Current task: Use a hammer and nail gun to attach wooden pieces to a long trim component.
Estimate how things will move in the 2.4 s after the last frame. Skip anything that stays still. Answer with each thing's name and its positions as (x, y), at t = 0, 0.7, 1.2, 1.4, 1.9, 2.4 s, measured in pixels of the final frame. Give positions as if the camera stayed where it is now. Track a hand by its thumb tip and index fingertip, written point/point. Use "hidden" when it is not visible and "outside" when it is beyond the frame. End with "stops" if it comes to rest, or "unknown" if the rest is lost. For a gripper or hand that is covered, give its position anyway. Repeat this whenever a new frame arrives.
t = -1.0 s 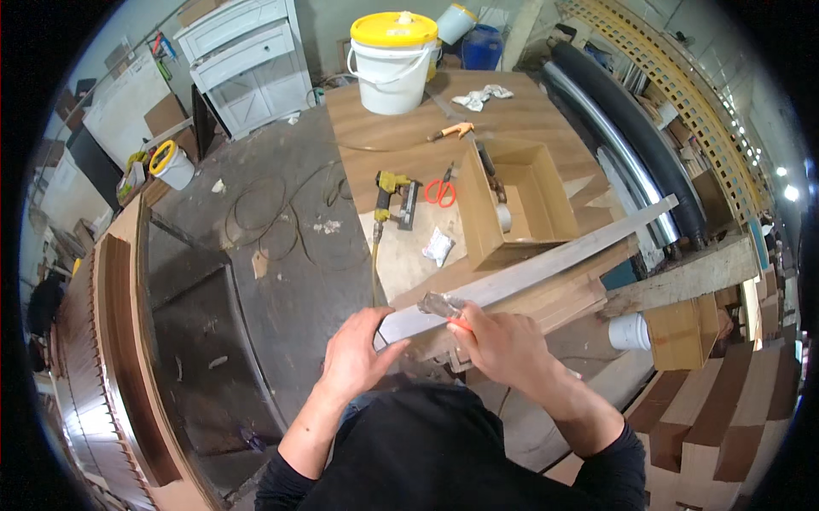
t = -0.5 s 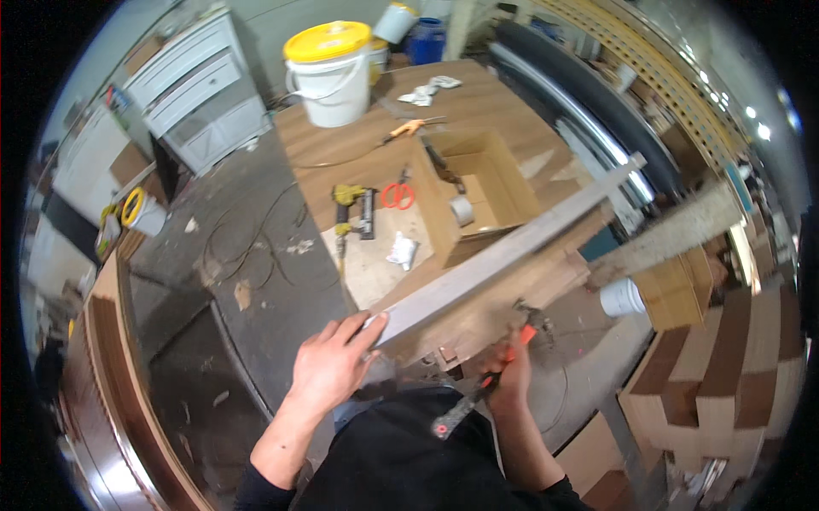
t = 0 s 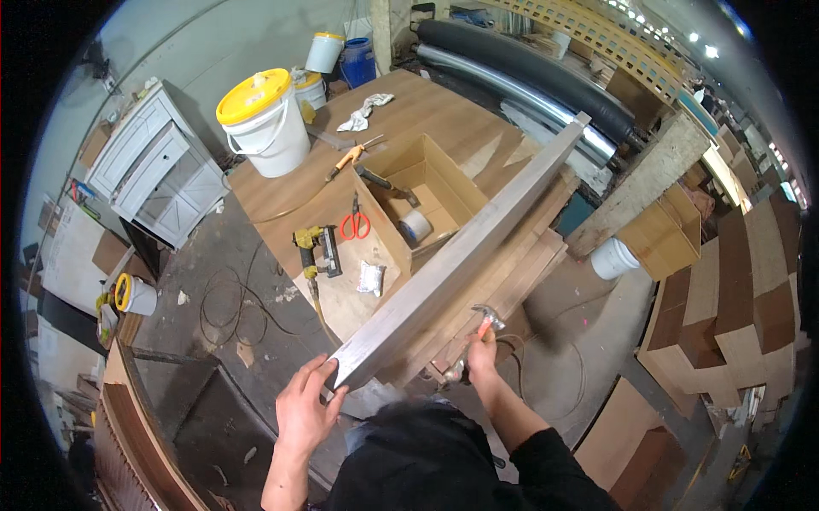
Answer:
claw hammer with red and black handle: (477, 340) (552, 294) (374, 218) (352, 184) (316, 201) (316, 201)
left hand: (342, 393)/(329, 366) (308, 412)/(299, 402) (304, 419)/(300, 411) (291, 435)/(288, 431) (220, 436)/(220, 432) (174, 357)/(177, 352)
right hand: (471, 335)/(475, 325) (527, 304)/(541, 292) (363, 235)/(366, 215) (327, 203)/(344, 181) (199, 232)/(205, 198) (159, 302)/(163, 275)

